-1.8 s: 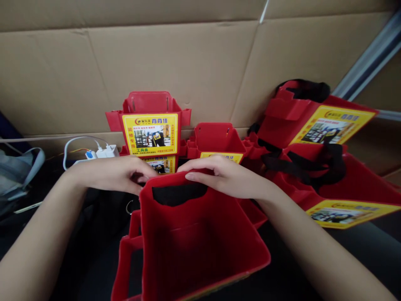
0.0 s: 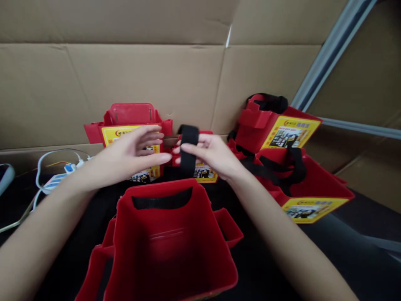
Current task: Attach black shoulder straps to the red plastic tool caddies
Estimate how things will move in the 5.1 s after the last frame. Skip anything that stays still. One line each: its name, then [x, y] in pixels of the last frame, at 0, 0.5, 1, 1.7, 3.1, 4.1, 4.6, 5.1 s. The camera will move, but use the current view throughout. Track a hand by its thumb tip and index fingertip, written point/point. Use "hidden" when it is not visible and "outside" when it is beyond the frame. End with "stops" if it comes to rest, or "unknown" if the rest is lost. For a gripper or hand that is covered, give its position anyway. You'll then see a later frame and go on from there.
black shoulder strap with metal rings: [188, 150] [150, 136] [138, 161] [176, 155] [171, 153] [179, 139] [153, 202] [157, 202]
left hand: [168, 154]/[167, 129] [160, 143]/[145, 101] [148, 142]/[149, 152] [173, 175]/[161, 173] [154, 143]/[156, 153] [121, 179]/[132, 181] [104, 204]/[127, 194] [129, 205]/[135, 213]
right hand: [183, 143]/[177, 141] [185, 187]/[182, 185] [173, 178]/[167, 175] [189, 147]/[186, 140] [166, 152]/[161, 152] [208, 122]/[210, 121] [175, 173]/[178, 177] [152, 206]/[150, 198]

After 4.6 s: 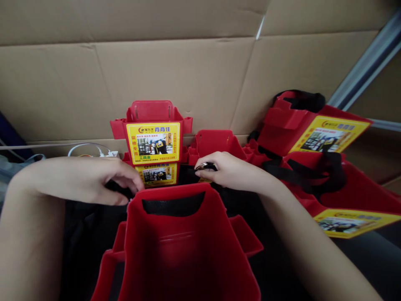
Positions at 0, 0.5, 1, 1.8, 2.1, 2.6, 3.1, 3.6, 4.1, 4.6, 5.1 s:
red plastic tool caddy: [183, 248] [193, 250] [202, 255] [200, 248] stops
black shoulder strap with metal rings: [175, 201] [180, 201] [185, 205] [179, 157] [191, 160] [195, 160] [190, 162] [188, 163] [187, 156] [199, 146] [209, 143]
left hand: [131, 199]/[150, 191] [152, 202]/[158, 210] [131, 185]/[146, 184] [183, 147]/[181, 160] [184, 144]/[184, 156] [183, 147]/[183, 152] [190, 159]/[188, 161] [189, 159]/[189, 145] [194, 159]/[189, 155] [191, 166]/[183, 154] [190, 167]/[181, 153]
right hand: [197, 172]/[198, 177] [178, 205]/[174, 196] [185, 201]/[180, 201] [194, 139]/[191, 144] [188, 142]/[181, 147] [192, 146]/[188, 138] [189, 145]/[190, 153] [189, 150]/[187, 148] [189, 147]/[190, 148] [235, 115]/[239, 112] [263, 110]/[270, 112]

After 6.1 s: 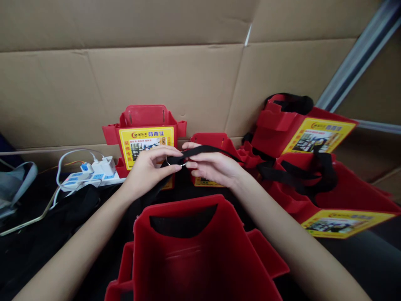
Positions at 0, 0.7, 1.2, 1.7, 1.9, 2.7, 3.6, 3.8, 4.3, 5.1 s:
black shoulder strap with metal rings: [188, 156] [181, 190] [169, 167] [169, 168] [169, 168] [185, 161] [182, 170] [168, 174] [175, 165] [182, 174]
left hand: [181, 166]/[183, 156] [176, 176]/[203, 165] [173, 156]/[173, 156] [172, 160]/[171, 160] [173, 160]/[171, 158] [180, 174]/[175, 157] [182, 175]/[180, 163] [184, 178]/[185, 167] [185, 179]/[183, 160] [185, 184]/[187, 165]
right hand: [189, 155]/[184, 147] [175, 180]/[162, 177] [175, 179]/[166, 163] [179, 165]/[172, 154] [177, 167]/[172, 156] [207, 153]/[200, 149] [192, 160]/[180, 155] [182, 172]/[169, 163] [184, 167]/[192, 165] [190, 172]/[191, 176]

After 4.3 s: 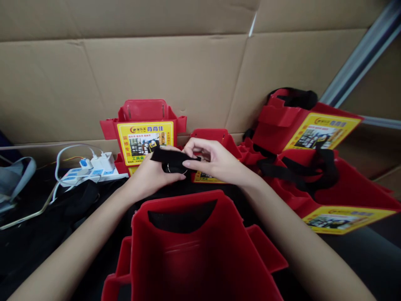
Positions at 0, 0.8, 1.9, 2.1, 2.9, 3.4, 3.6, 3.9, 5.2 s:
black shoulder strap with metal rings: [174, 161] [181, 169] [183, 170] [186, 169] [183, 172] [184, 170] [184, 170] [185, 170] [179, 170]
left hand: [185, 174]/[183, 156] [184, 180]/[187, 161] [185, 179]/[183, 154] [180, 169]/[179, 158] [181, 167]/[178, 166] [182, 163]/[175, 164] [184, 166]/[180, 168] [183, 167]/[177, 167] [166, 164]/[170, 163]
right hand: [183, 162]/[192, 160] [189, 168]/[191, 172] [179, 169]/[183, 164] [181, 167]/[176, 164] [181, 164]/[186, 165] [181, 157]/[186, 157] [180, 160]/[184, 160] [186, 166]/[181, 169] [183, 177]/[177, 163]

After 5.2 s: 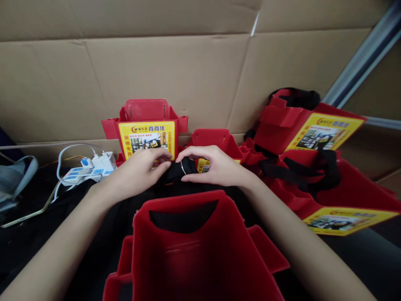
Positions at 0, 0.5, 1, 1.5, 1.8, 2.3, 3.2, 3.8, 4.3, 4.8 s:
black shoulder strap with metal rings: [180, 170] [179, 171] [180, 168] [183, 167] [184, 167] [187, 171] [196, 148] [162, 115] [190, 162] [234, 235]
left hand: [167, 163]/[171, 163] [175, 167]/[162, 174] [181, 174]/[182, 170] [180, 174]/[181, 171] [184, 174]/[181, 172] [186, 179]/[185, 176] [193, 179]/[196, 177] [173, 77]/[171, 81] unknown
right hand: [184, 177]/[178, 162] [187, 176]/[185, 167] [182, 180]/[174, 161] [183, 168]/[179, 158] [185, 167]/[183, 160] [183, 167]/[176, 158] [197, 116]/[194, 115] [185, 158]/[191, 115] [184, 188]/[173, 156] [205, 188]/[214, 197]

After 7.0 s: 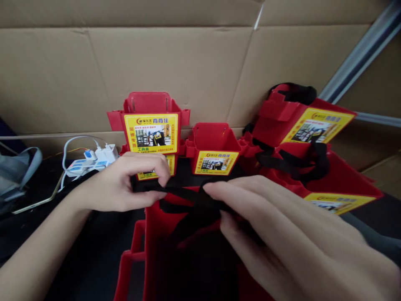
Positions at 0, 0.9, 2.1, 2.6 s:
red plastic tool caddy: [200, 253] [200, 253] [199, 253] [238, 232]
black shoulder strap with metal rings: [191, 205] [175, 227] [186, 220] [226, 203]
left hand: [161, 191]/[161, 190] [180, 168]/[175, 173] [170, 285]/outside unknown
right hand: [228, 213]/[201, 194] [194, 289]/outside unknown

